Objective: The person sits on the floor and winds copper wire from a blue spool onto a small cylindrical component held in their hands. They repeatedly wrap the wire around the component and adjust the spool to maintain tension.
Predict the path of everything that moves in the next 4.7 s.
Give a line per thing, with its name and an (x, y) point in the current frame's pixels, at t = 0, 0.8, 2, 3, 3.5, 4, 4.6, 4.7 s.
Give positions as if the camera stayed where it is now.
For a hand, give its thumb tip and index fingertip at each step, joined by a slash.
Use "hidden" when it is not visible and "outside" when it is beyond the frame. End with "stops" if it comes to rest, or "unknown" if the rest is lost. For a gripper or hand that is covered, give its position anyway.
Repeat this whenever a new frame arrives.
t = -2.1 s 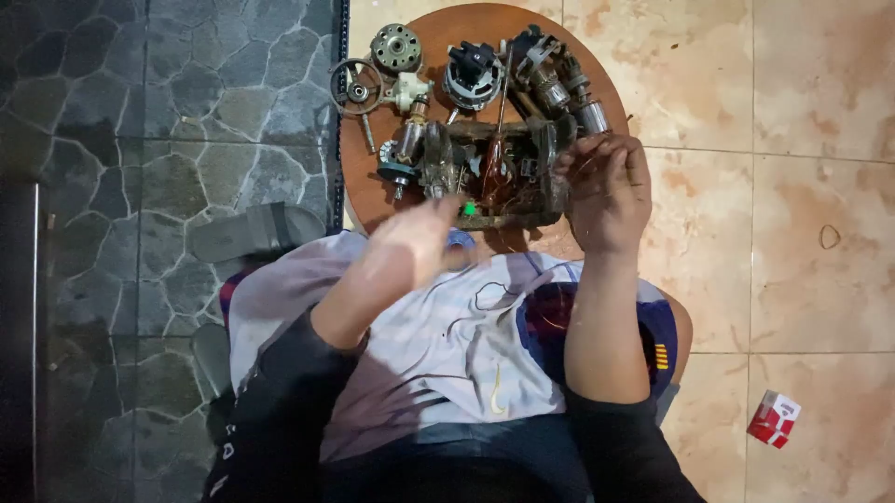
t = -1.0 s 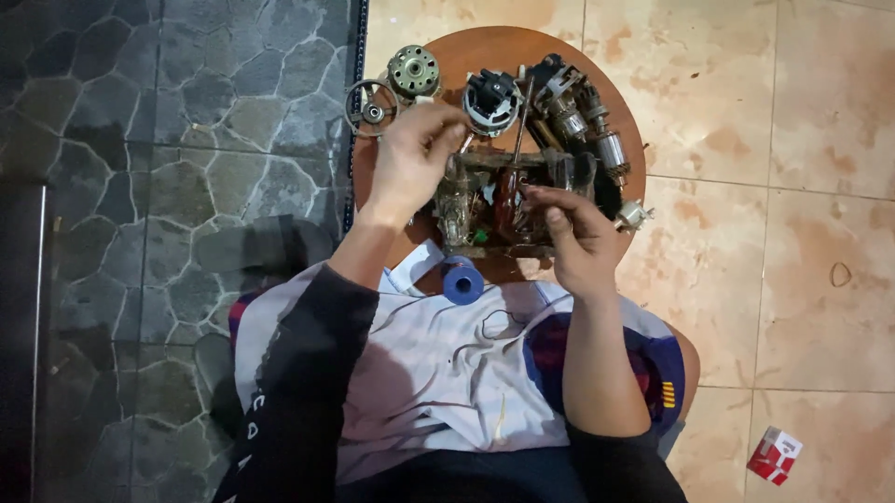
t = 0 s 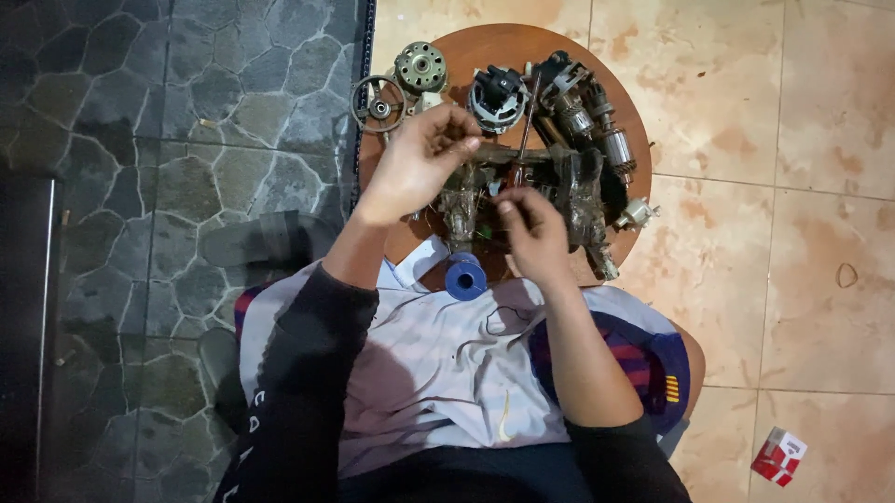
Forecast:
blue spool of copper wire: (464, 277) (464, 277) hidden (384, 228) (363, 103) (362, 90) (504, 257) (516, 235)
left hand: (477, 144)/(478, 134) (460, 112)/(462, 104) (481, 222)/(495, 204) (400, 216)/(377, 209) (329, 82)/(350, 84) (330, 70)/(348, 72) (493, 272)/(505, 243) (517, 256)/(511, 221)
right hand: (504, 201)/(494, 198) (493, 209)/(496, 175) (465, 217)/(479, 172) (501, 114)/(492, 104) (539, 62)/(530, 51) (522, 58)/(519, 44) outside/(893, 177) outside

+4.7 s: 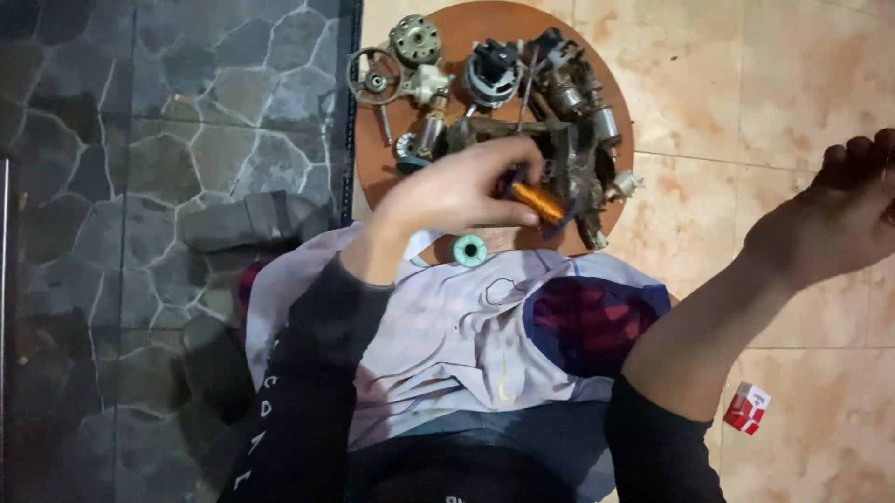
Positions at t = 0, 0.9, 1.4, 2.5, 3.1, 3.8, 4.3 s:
blue spool of copper wire: (536, 201) (523, 157) (498, 112) (480, 121) (529, 140) (523, 239) (519, 169)
left hand: (538, 220)/(531, 187) (521, 172)/(511, 139) (482, 111)/(480, 98) (464, 110)/(478, 113) (516, 143)/(521, 141) (538, 217)/(501, 225) (529, 174)/(495, 162)
right hand: outside/(884, 159) (655, 251)/(675, 188) (668, 250)/(713, 192) (733, 186)/(701, 171) (685, 245)/(774, 179) (581, 190)/(566, 202) (552, 236)/(534, 254)

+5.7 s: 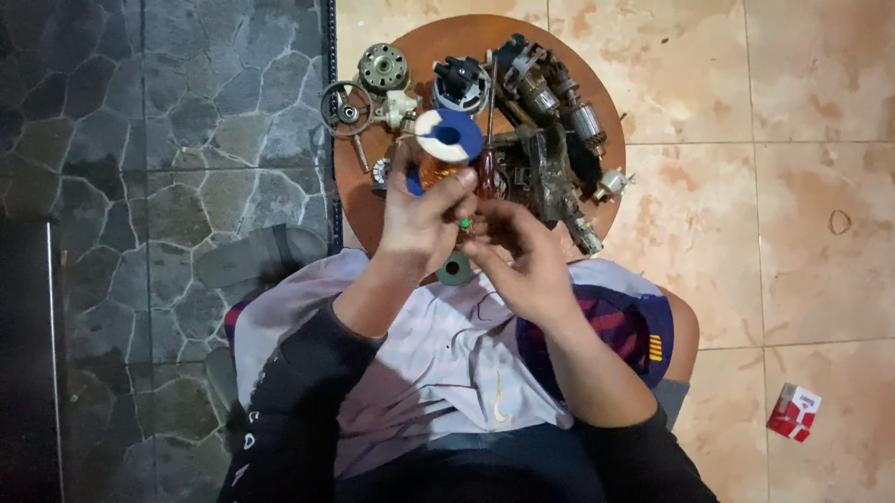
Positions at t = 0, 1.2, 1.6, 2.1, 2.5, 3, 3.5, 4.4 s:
blue spool of copper wire: (443, 156) (451, 201) (448, 197) (455, 202) (456, 199) (434, 183) (428, 177) (476, 208)
left hand: (477, 171)/(437, 151) (507, 224)/(493, 204) (487, 212)/(481, 199) (497, 208)/(496, 192) (496, 198)/(496, 184) (478, 185)/(474, 186) (471, 178)/(469, 176) (502, 213)/(502, 182)
right hand: (464, 246)/(478, 207) (522, 225)/(532, 200) (543, 208)/(562, 200) (516, 217)/(513, 204) (507, 215)/(507, 218) (546, 197)/(544, 201) (542, 196)/(566, 174) (547, 185)/(551, 174)

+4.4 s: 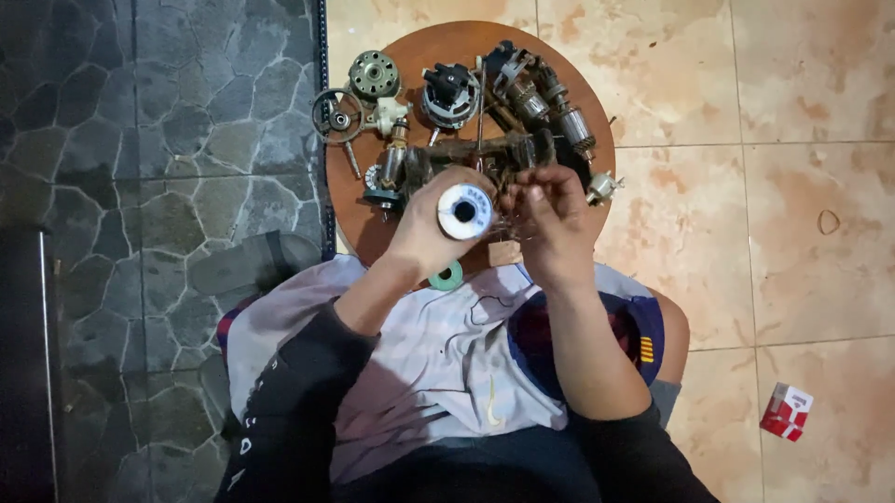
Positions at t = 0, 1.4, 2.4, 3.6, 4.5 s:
blue spool of copper wire: (464, 212) (468, 224) (418, 189) (451, 207) (454, 205)
left hand: (490, 217)/(489, 187) (497, 233)/(496, 204) (451, 172)/(447, 170) (484, 210)/(482, 202) (482, 216)/(471, 200)
right hand: (534, 189)/(539, 178) (499, 211)/(501, 202) (587, 204)/(622, 161) (499, 226)/(513, 190) (509, 209)/(503, 196)

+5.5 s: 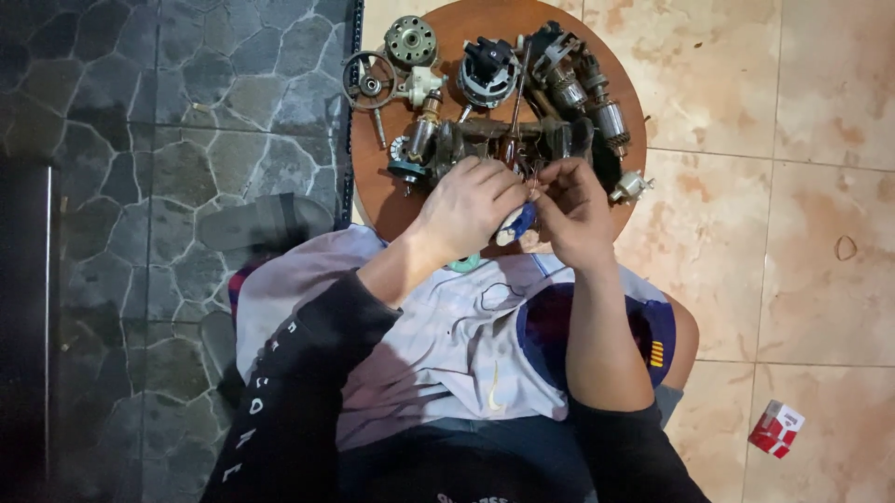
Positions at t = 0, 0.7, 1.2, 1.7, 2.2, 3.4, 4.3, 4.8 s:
blue spool of copper wire: (513, 221) (505, 199) (491, 183) (483, 182) (482, 180) (463, 164) (484, 181) (489, 190)
left hand: (516, 204)/(523, 190) (513, 211)/(515, 179) (518, 201)/(502, 201) (523, 183)/(515, 194) (518, 185)/(518, 180) (487, 183)/(482, 168) (525, 204)/(517, 182) (522, 199)/(516, 178)
right hand: (532, 194)/(543, 176) (522, 201)/(533, 180) (525, 205)/(541, 193) (528, 196)/(536, 182) (537, 186)/(536, 180) (595, 171)/(598, 175) (567, 174)/(560, 189) (521, 208)/(531, 188)

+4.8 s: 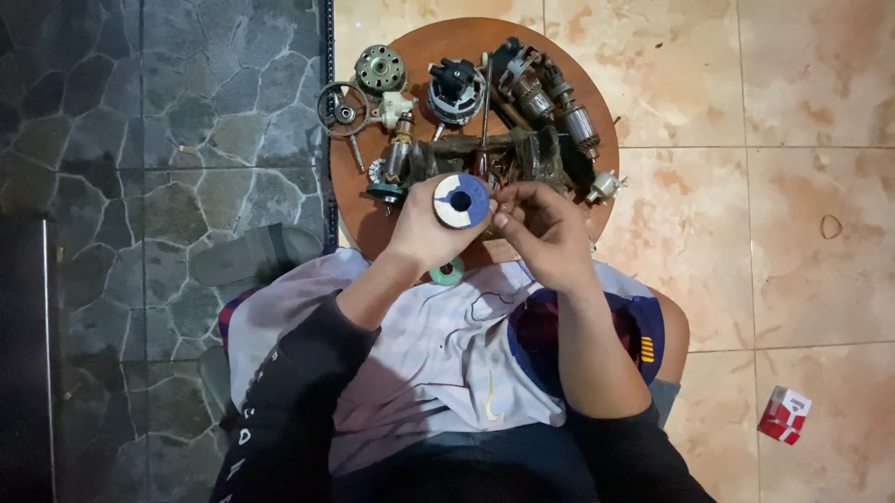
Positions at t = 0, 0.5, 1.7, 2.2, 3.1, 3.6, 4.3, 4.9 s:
blue spool of copper wire: (460, 203) (453, 216) (458, 237) (470, 236) (443, 225) (401, 196) (391, 184) (318, 167)
left hand: (492, 209)/(485, 189) (496, 220)/(494, 221) (492, 247)/(492, 227) (490, 256)/(482, 222) (481, 234)/(482, 226) (444, 190)/(438, 189) (419, 182)/(404, 183) (349, 163)/(335, 165)
right hand: (493, 217)/(500, 197) (505, 221)/(500, 214) (510, 242)/(510, 227) (487, 250)/(508, 229) (510, 223)/(514, 199) (537, 212)/(543, 205) (655, 211)/(566, 246) (752, 193)/(775, 176)

